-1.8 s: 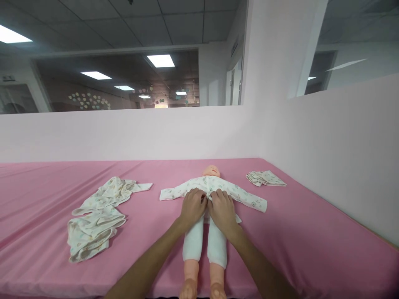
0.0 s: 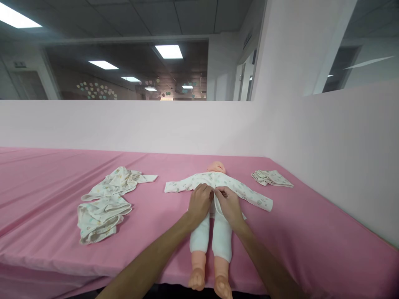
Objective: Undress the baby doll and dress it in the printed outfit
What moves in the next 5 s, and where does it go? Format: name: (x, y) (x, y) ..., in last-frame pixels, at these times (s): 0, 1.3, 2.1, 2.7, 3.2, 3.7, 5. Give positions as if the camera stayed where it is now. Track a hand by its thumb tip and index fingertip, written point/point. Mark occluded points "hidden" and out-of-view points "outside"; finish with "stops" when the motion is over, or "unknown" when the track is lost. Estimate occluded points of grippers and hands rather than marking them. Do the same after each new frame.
printed baby shirt: (214, 184) (214, 183) (213, 185) (214, 187) (215, 180) (216, 183) (204, 181)
printed baby pants: (271, 178) (271, 178) (271, 178) (271, 178) (271, 178) (272, 177) (277, 197)
left hand: (208, 192)/(211, 197) (211, 193)/(217, 191) (203, 184)/(206, 189) (187, 208)/(188, 211) (191, 190)/(191, 191) (201, 182)/(198, 185) (220, 138)/(218, 140)

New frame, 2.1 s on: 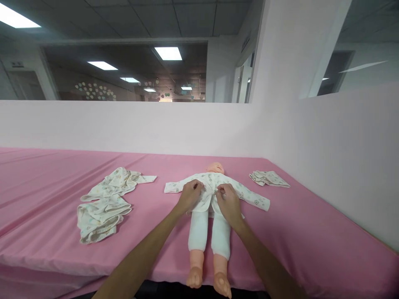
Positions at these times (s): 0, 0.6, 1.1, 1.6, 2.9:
printed baby shirt: (212, 185) (213, 187) (213, 181) (215, 184) (203, 181)
printed baby pants: (269, 179) (269, 179) (269, 179) (269, 177) (274, 196)
left hand: (202, 185)/(205, 189) (186, 209)/(187, 212) (191, 190)/(190, 191) (200, 183)/(197, 185) (219, 140)/(216, 141)

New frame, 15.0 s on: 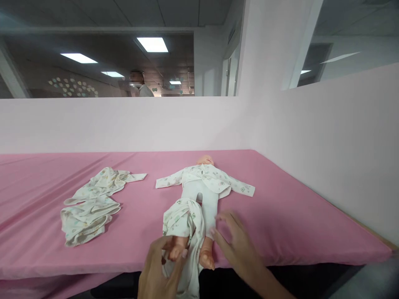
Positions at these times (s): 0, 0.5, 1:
printed baby pants: (185, 228) (186, 247) (209, 241)
left hand: (186, 247)/(173, 235) (199, 224)/(200, 218) (187, 201)/(185, 200)

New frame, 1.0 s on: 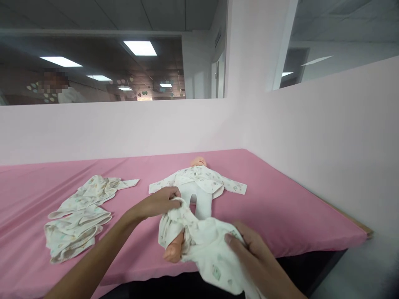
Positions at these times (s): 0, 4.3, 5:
printed baby pants: (203, 241) (213, 228) (210, 224)
left hand: (180, 204)/(178, 203) (208, 219)/(208, 224) (217, 227)/(212, 223)
right hand: (227, 232)/(221, 237) (223, 208)/(216, 208) (208, 210)/(208, 214)

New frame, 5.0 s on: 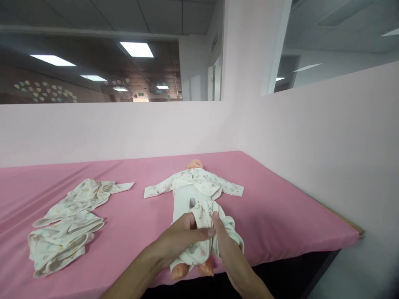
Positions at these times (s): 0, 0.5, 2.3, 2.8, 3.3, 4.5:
printed baby pants: (208, 228) (203, 230) hidden (215, 262) (217, 256) (202, 240)
left hand: (215, 232)/(210, 227) (211, 244)/(216, 246) (215, 239)/(219, 235) (216, 242)/(215, 234) (207, 233)/(212, 240) (201, 229)/(207, 232)
right hand: (206, 215)/(205, 218) (200, 220)/(197, 226) unknown

